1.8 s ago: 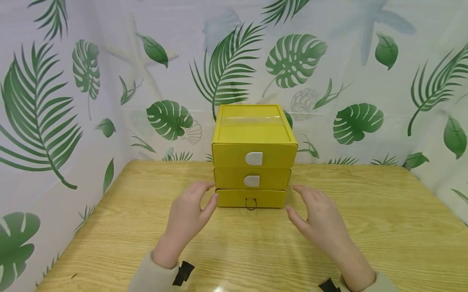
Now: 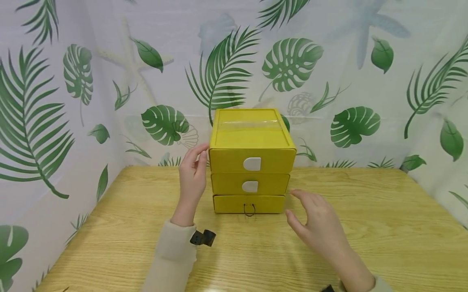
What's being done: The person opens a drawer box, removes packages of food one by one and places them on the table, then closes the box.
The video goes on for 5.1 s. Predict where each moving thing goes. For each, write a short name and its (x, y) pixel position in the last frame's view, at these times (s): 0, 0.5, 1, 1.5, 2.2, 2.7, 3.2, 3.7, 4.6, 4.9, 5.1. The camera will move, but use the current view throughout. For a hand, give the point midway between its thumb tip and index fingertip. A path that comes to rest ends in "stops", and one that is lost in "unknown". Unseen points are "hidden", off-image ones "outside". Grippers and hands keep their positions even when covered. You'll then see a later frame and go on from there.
right hand: (291, 197) (291, 197) (285, 192) (277, 180) (262, 166) (257, 165) stops

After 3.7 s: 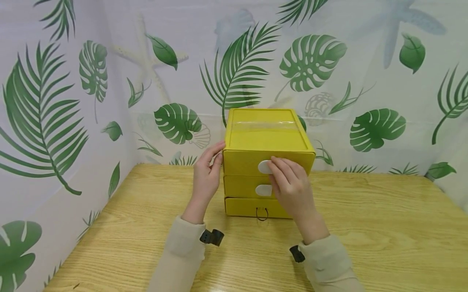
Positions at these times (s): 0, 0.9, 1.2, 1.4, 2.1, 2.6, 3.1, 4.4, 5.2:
yellow drawer with white handle: (268, 163) (267, 163) (267, 164) (267, 165) (268, 170) (269, 173) (270, 177) (272, 192) (273, 196)
right hand: (273, 165) (272, 166) (271, 166) (271, 167) (272, 173) (273, 179) (274, 184) (276, 205) (276, 209)

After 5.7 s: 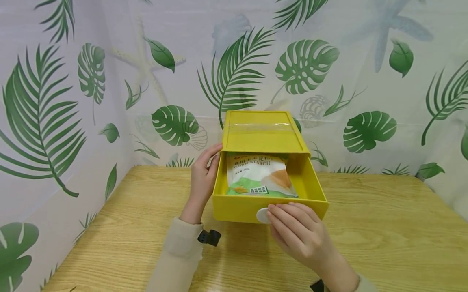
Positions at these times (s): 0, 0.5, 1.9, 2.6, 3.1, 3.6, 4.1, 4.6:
right hand: (273, 212) (275, 216) (278, 218) (287, 191) (285, 177) (281, 175) (286, 181) (285, 185)

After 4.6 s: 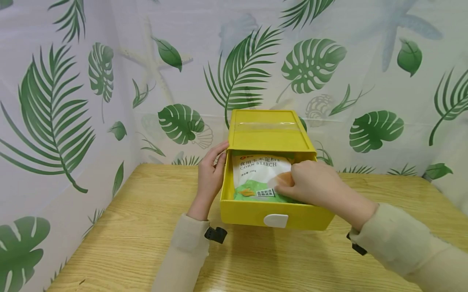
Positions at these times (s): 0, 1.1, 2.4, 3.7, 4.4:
right hand: (291, 184) (286, 187) (283, 177) (283, 165) (295, 162)

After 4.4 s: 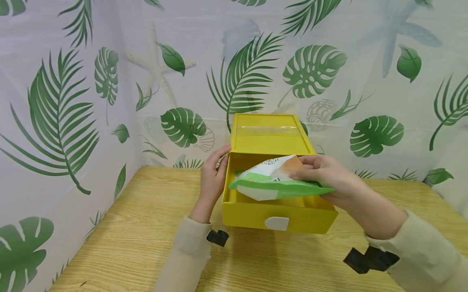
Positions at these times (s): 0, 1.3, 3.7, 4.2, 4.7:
white and green corn starch bag: (275, 179) (316, 163) hidden hidden hidden
right hand: (296, 165) (328, 150) unknown

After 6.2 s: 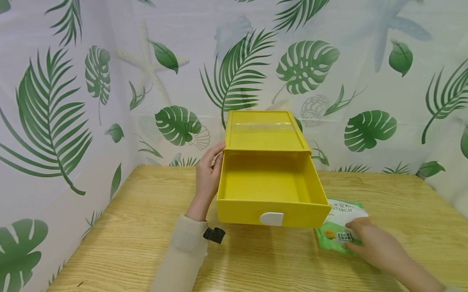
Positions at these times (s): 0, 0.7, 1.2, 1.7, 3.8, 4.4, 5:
white and green corn starch bag: (343, 226) (341, 228) (338, 221) (335, 209) (328, 189) (333, 195) (333, 195)
right hand: (341, 230) (337, 234) (334, 227) (330, 219) (320, 191) (332, 178) (335, 178)

